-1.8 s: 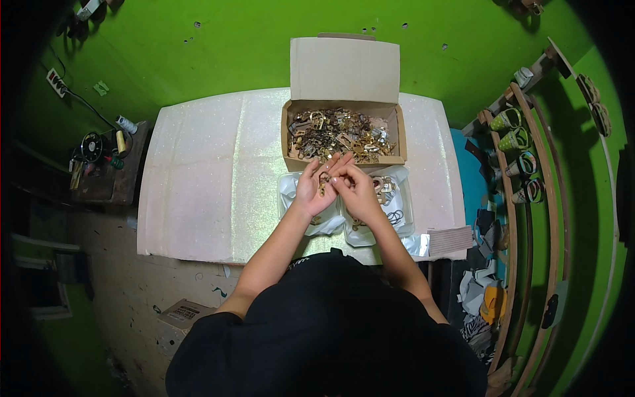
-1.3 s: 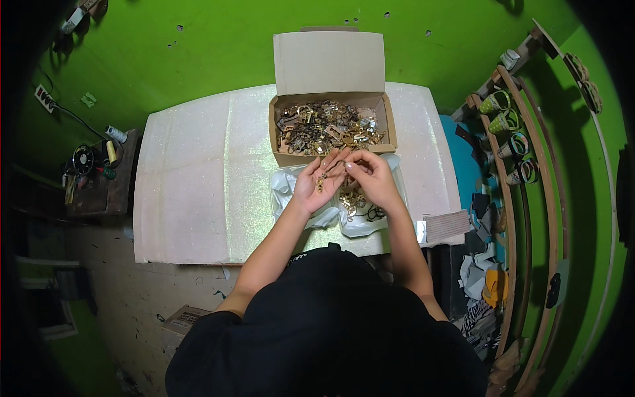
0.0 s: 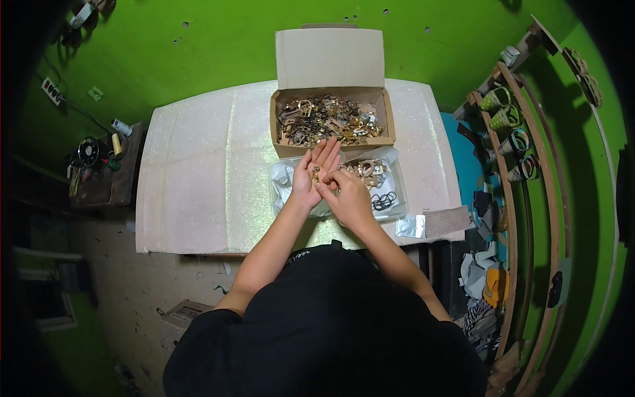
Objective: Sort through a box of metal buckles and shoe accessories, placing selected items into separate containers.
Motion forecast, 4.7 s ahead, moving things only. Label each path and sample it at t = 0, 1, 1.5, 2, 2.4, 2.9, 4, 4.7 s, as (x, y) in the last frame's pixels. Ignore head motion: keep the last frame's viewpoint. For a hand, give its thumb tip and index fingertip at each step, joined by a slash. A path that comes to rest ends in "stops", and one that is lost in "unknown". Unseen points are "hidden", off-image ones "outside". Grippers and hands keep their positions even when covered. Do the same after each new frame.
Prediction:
small gold metal buckle pieces: (316, 174) (269, 178) (272, 177) (281, 175) (285, 179) (297, 161) (297, 166) (297, 168)
small gold metal clasp: (335, 191) (317, 184) (316, 191) hidden hidden hidden hidden hidden
left hand: (310, 149)/(327, 141) (260, 159)/(272, 147) (264, 158)/(279, 148) (266, 151)/(293, 140) (277, 152)/(300, 142) (292, 156)/(298, 167) (292, 163)/(296, 168) (295, 163)/(299, 172)
right hand: (322, 186)/(327, 183) (317, 185)/(319, 182) (318, 190)/(322, 188) (297, 169)/(295, 163) (293, 169)/(291, 162) (304, 161)/(303, 155) (306, 170)/(307, 167) (300, 169)/(299, 165)

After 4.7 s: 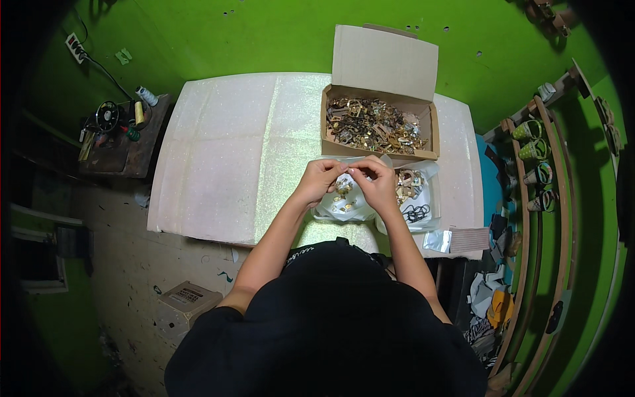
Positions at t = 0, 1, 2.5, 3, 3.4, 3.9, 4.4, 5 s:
left hand: (347, 163)/(348, 173) (347, 168)/(350, 174) (343, 164)/(349, 172) (345, 165)/(350, 172) (345, 165)/(348, 172) (349, 159)/(353, 165) (345, 162)/(347, 166) (342, 179)/(340, 181)
right hand: (352, 171)/(351, 166) (353, 172)/(352, 170) (357, 175)/(359, 174) (354, 173)/(355, 167) (354, 170)/(356, 165) (357, 165)/(359, 161) (363, 170)/(363, 166) (364, 179)/(363, 171)

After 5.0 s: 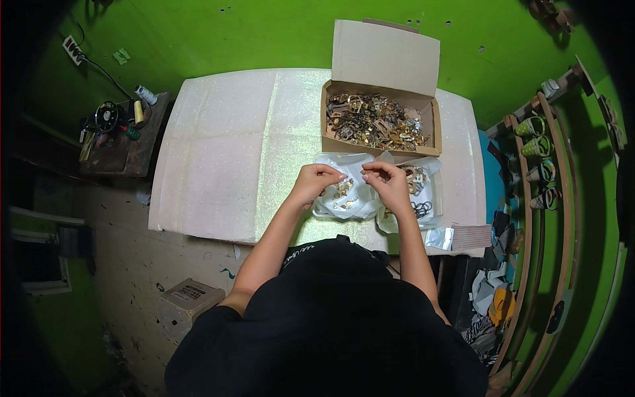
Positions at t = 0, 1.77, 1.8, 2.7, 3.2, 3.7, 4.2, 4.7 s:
small gold metal buckle pieces: (345, 177) (359, 161) (359, 161) (360, 144) (363, 115) (361, 116) stops
left hand: (342, 176)/(340, 177) (353, 159)/(355, 163) (353, 159)/(355, 164) (355, 142)/(358, 147) (360, 115)/(362, 119) (358, 114)/(360, 120) stops
right hand: (365, 176)/(364, 168) (360, 164)/(363, 161) (360, 164)/(363, 161) (364, 146)/(368, 141) (366, 118)/(367, 114) (365, 119)/(365, 115) stops

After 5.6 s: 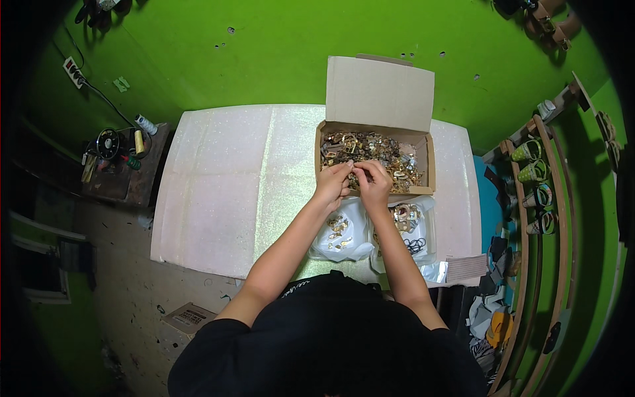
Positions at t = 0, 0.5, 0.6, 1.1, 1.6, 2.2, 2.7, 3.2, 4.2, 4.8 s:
small gold metal buckle pieces: (353, 166) (352, 169) (353, 168) (352, 168) (353, 168) (346, 208) (344, 207) (349, 193) (348, 170) (341, 193)
left hand: (350, 162)/(352, 170) (350, 165)/(350, 173) (351, 165)/(349, 173) (350, 162)/(344, 174) (351, 164)/(354, 171) (346, 208)/(345, 210) (343, 205)/(342, 210) (346, 192)/(348, 199) (346, 170)/(349, 173) (338, 191)/(340, 194)
right hand: (357, 168)/(360, 165) (356, 172)/(358, 168) (357, 172)/(360, 168) (356, 174)/(357, 169) (363, 166)/(361, 165) (367, 173)/(370, 170) (364, 186)/(365, 183) (351, 198)/(354, 193) (365, 173)/(370, 171) (353, 207)/(353, 201)

